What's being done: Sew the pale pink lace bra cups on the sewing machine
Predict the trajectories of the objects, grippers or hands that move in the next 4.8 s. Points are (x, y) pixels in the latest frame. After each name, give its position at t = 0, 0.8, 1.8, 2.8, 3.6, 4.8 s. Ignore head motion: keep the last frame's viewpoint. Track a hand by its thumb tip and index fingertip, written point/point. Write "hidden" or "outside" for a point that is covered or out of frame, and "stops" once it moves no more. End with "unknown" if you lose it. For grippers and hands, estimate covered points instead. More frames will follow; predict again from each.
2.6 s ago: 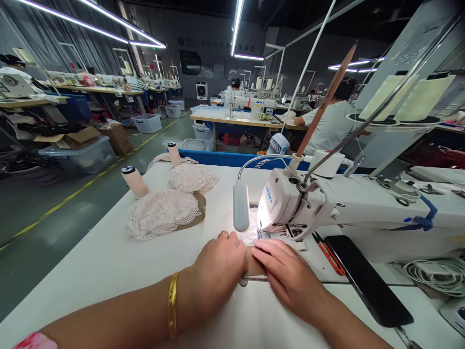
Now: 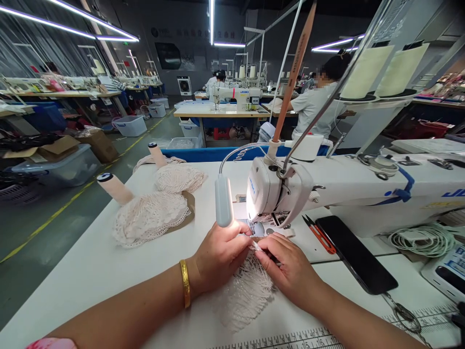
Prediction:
pale pink lace bra cup: (246, 289) (270, 330) (267, 274) (265, 255) (263, 248) (255, 230)
left hand: (247, 243)/(251, 248) (267, 286)/(271, 292) (253, 249)/(248, 259) (254, 246)/(256, 244) (251, 247)/(256, 245) (249, 231)/(254, 236)
right hand: (259, 251)/(261, 257) (285, 294)/(284, 300) (264, 249)/(264, 256) (268, 239)/(257, 236) (262, 252)/(255, 239) (265, 234)/(263, 239)

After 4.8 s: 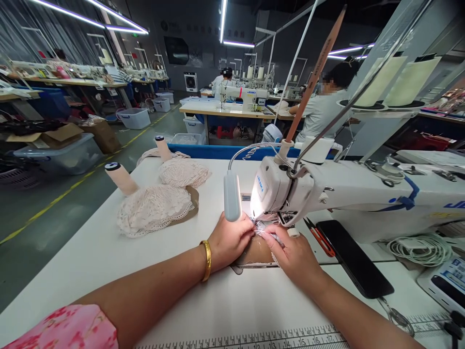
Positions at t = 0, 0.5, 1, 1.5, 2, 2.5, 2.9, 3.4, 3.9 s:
pale pink lace bra cup: (258, 228) (261, 235) (259, 233) (258, 232) (257, 227) (245, 214) (251, 233) stops
left hand: (252, 229)/(256, 234) (251, 251)/(256, 257) (249, 243)/(255, 247) (248, 240)/(254, 244) (247, 229)/(250, 233) (240, 234)/(237, 236) (247, 243)/(248, 253) (252, 246)/(251, 253) (249, 249)/(256, 256)
right hand: (268, 233)/(264, 237) (264, 256)/(260, 257) (265, 247)/(260, 249) (267, 243)/(258, 240) (266, 239)/(258, 230) (269, 241)/(259, 232) (271, 245)/(259, 248) (274, 242)/(261, 244) (271, 246)/(259, 247)

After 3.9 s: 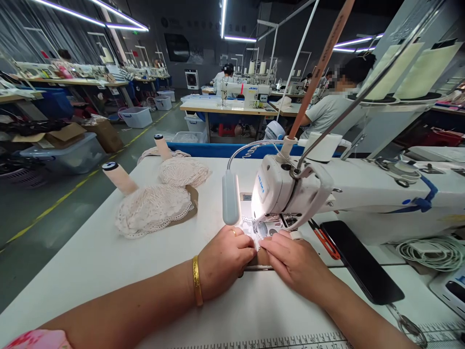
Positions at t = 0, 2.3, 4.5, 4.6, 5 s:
pale pink lace bra cup: (251, 233) hidden (193, 177) (189, 181) (182, 173)
left hand: (250, 251)/(257, 258) (232, 207)/(228, 206) (191, 174)/(187, 164) (189, 169)/(187, 158) (168, 233)/(169, 224)
right hand: (273, 248)/(260, 249) (267, 241)/(258, 233) unknown

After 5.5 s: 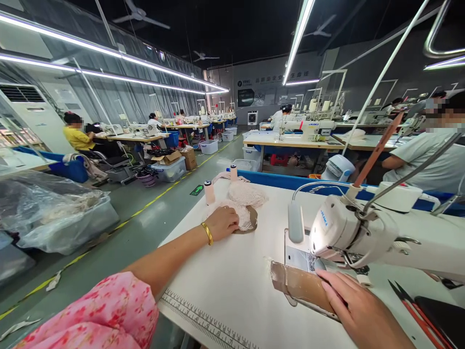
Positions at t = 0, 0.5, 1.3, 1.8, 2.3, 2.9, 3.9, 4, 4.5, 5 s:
pale pink lace bra cup: (237, 214) (319, 282) (321, 300) (325, 298) (323, 297) (320, 289) (319, 280) (318, 280) (319, 279) (324, 259)
left hand: (239, 227)/(235, 229) (280, 255)/(290, 269) (314, 282)/(302, 286) (320, 288)/(321, 281) (321, 281)/(311, 287) (307, 274)/(311, 282) (310, 276)/(312, 274) (311, 276)/(313, 274) (309, 287)/(307, 277) (304, 271)/(312, 273)
right hand: (328, 284)/(315, 274) (320, 300)/(298, 281) (317, 282)/(320, 286) (322, 282)/(325, 293) (324, 278)/(324, 288) (322, 272)/(320, 274) (339, 278)/(320, 272) (338, 277)/(320, 272) (334, 282)/(322, 274) (337, 281)/(330, 283)

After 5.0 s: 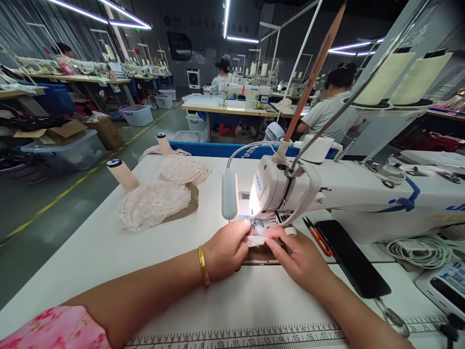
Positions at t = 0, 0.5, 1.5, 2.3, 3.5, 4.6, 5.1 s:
pale pink lace bra cup: (256, 236) (255, 233) (253, 235) (254, 234) (249, 220) (261, 250) (257, 250)
left hand: (244, 241)/(250, 241) (253, 246)/(244, 250) (252, 248)/(255, 258) (249, 249)/(251, 257) (246, 228)/(247, 235) (252, 249)/(254, 252) (249, 247)/(246, 251)
right hand: (270, 241)/(264, 244) (270, 233)/(266, 239) (266, 248)/(263, 254) (269, 248)/(258, 255) (272, 239)/(255, 230) (268, 253)/(254, 257) (268, 254)/(254, 257)

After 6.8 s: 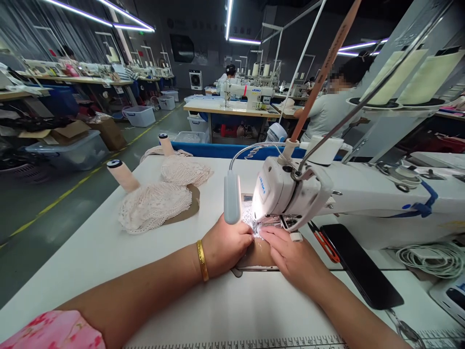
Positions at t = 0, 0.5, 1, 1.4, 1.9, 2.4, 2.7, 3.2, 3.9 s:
pale pink lace bra cup: (251, 221) (247, 217) (235, 252) (240, 258) (246, 258) (248, 259) (248, 259) (250, 260) (253, 254)
left hand: (248, 236)/(252, 244) (248, 240)/(248, 223) (234, 232)/(239, 228) (242, 246)/(241, 241) (253, 244)/(252, 250) (257, 245)/(263, 244) (258, 243)/(255, 252) (256, 248)/(245, 255) (254, 245)/(255, 254)
right hand: (278, 244)/(260, 232) (275, 241)/(261, 232) (251, 256)/(235, 243) (260, 255)/(258, 267) (260, 245)/(258, 245) (261, 244)/(263, 251) (262, 244)/(260, 247) (260, 246)/(264, 254) (262, 238)/(263, 244)

